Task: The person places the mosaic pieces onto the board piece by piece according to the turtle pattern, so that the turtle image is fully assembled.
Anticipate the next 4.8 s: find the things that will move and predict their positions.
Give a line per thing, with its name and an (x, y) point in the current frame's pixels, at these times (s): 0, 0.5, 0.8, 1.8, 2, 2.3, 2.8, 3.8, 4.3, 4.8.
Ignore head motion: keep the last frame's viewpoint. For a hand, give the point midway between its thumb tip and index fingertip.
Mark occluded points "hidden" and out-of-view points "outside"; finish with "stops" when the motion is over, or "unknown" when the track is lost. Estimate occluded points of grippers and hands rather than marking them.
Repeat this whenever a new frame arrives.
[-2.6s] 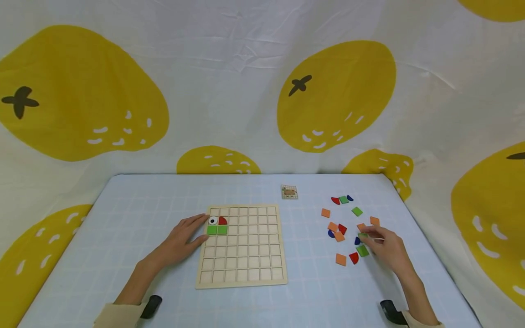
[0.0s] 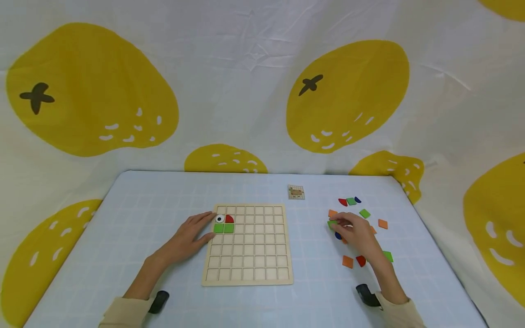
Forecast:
green square tile: (332, 224) (308, 220) (295, 219) (250, 224) (242, 228) (235, 233) (227, 238) stops
right hand: (332, 225) (307, 221) (294, 221) (248, 225) (242, 228) (234, 232) (226, 237) (252, 232) (282, 228) (313, 226)

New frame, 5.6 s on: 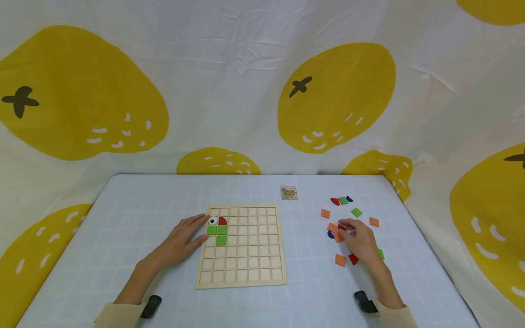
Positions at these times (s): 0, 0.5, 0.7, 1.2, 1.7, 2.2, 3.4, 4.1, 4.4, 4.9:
red quarter-circle tile: (342, 228) (341, 228) (340, 228) (327, 225) (303, 223) (278, 225) (229, 241) (220, 250) stops
right hand: (339, 228) (339, 229) (339, 229) (326, 224) (302, 224) (277, 226) (227, 242) (218, 252) stops

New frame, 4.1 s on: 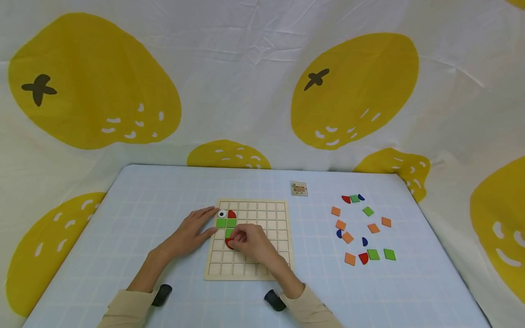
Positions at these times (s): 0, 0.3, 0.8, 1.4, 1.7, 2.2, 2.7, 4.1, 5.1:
right hand: (227, 245) (227, 245) (228, 246) (235, 241) (244, 238) (263, 230) (285, 221) (338, 223) (336, 225)

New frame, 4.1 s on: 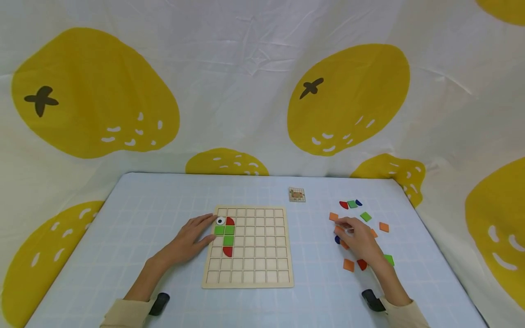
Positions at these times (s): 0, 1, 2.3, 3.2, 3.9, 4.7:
orange square tile: (338, 230) (336, 229) (295, 223) (257, 228) (240, 238) (239, 240)
right hand: (336, 229) (334, 231) (293, 224) (255, 228) (238, 239) (237, 241)

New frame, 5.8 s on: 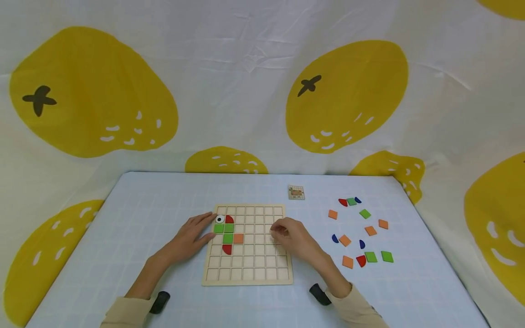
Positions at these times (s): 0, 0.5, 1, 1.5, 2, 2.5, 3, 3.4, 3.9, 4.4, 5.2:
orange square tile: (345, 241) (345, 241) (345, 241) (345, 241) (345, 239) (342, 234) (325, 228) (307, 227) (283, 228) (261, 235) (238, 247)
right hand: (270, 235) (298, 230) (328, 230) (340, 238) (342, 240) (340, 235) (323, 231) (305, 230) (281, 230) (259, 236) (235, 248)

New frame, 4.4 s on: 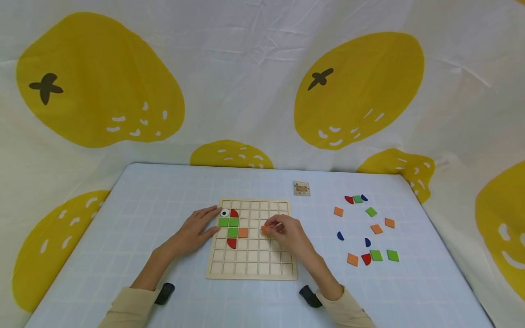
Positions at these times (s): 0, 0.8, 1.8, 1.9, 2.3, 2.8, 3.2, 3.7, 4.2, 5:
orange square tile: (267, 231) (242, 241) stops
right hand: (264, 231) (240, 242) (251, 242) (256, 241) (278, 236) (307, 234) (325, 239) (342, 251) (345, 256) (343, 261)

